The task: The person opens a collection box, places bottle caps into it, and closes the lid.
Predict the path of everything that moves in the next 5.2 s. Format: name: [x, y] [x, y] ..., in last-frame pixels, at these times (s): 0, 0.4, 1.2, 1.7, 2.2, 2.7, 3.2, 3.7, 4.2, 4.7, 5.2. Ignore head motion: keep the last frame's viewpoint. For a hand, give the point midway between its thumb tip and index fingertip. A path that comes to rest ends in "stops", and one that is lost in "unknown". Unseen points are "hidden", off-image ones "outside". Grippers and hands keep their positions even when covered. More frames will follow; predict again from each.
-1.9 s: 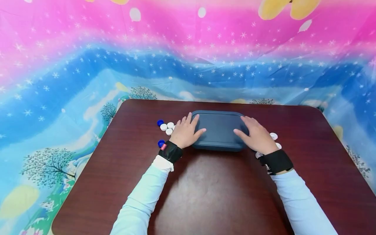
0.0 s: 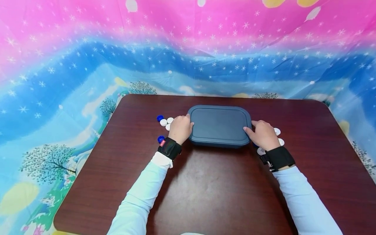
dark blue-gray box lid: [220, 125] [220, 125] [219, 125] [219, 125] [219, 125] [219, 124] [219, 124] [219, 124] [220, 122] [221, 129] [223, 144]
left hand: [192, 120] [192, 120] [191, 117] [192, 112] [191, 111] [191, 110] [191, 110] [190, 109] [189, 106] [187, 113] [183, 146]
right hand: [249, 125] [249, 125] [248, 121] [247, 119] [248, 118] [249, 117] [248, 118] [248, 116] [251, 115] [260, 119] [266, 151]

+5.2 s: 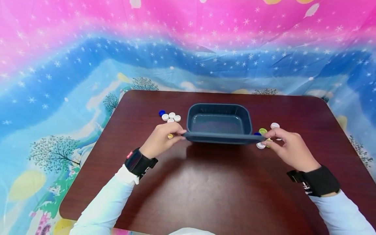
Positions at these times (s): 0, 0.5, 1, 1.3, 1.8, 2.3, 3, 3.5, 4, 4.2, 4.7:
dark blue-gray box lid: [223, 137] [222, 159] [220, 169] stops
blue bottle cap: [162, 113] [162, 113] [162, 113] [162, 113] [162, 113] [162, 113] [162, 113] [162, 113] [161, 114] [162, 114] [162, 105]
left hand: [185, 138] [182, 167] [183, 183] [183, 184] [183, 183] [186, 182] [175, 128] [162, 112] [163, 115] [164, 115] [164, 106]
right hand: [265, 144] [264, 170] [259, 186] [257, 190] [256, 190] [253, 186] [260, 133] [253, 124] stops

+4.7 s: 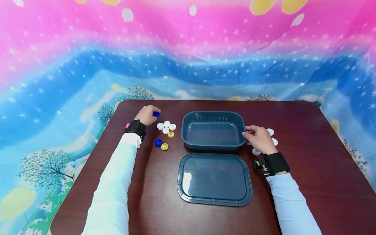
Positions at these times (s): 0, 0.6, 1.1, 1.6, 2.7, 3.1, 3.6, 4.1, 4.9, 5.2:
blue bottle cap: [156, 114] [212, 116] [232, 126] hidden [231, 128] stops
white bottle cap: [160, 126] [160, 126] [160, 126] [160, 126] [160, 126] [160, 126] [160, 126] [159, 122] [204, 113] [218, 123]
left hand: [158, 114] [215, 116] [234, 128] [234, 130] [180, 110] [160, 125] [161, 127] [159, 124] [204, 115] [217, 124]

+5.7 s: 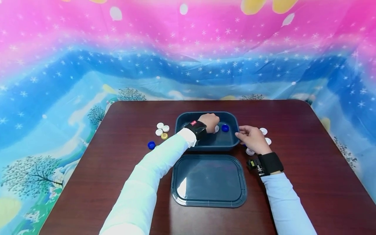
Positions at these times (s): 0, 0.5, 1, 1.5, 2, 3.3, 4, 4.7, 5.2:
white bottle cap: [160, 125] [160, 125] [160, 125] [160, 125] [160, 125] [160, 125] [164, 115] [207, 119] [225, 132]
left hand: [217, 129] [217, 128] [217, 124] [183, 110] [161, 123] [162, 125] [168, 115] [210, 120] [228, 134]

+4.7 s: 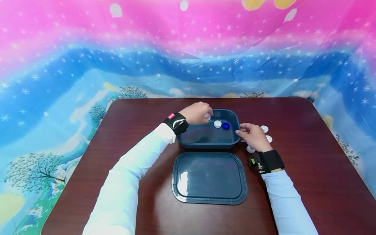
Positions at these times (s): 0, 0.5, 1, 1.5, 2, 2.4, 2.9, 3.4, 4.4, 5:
white bottle cap: [207, 117] [226, 130] hidden hidden hidden [227, 131] stops
left hand: [211, 118] [229, 132] [229, 135] [231, 132] [231, 132] [231, 129] [208, 114] [166, 116] [170, 125] [170, 126]

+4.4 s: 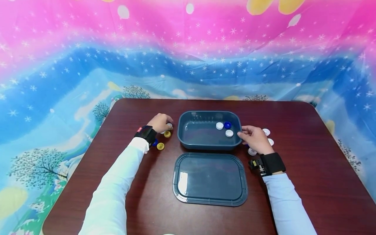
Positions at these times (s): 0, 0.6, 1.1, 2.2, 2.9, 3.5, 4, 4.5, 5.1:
white bottle cap: [169, 126] [169, 125] [170, 116] [215, 124] hidden hidden hidden hidden [229, 142]
left hand: [173, 125] [173, 126] [173, 116] [220, 126] [231, 138] [233, 142] [233, 142] [233, 143] [225, 128]

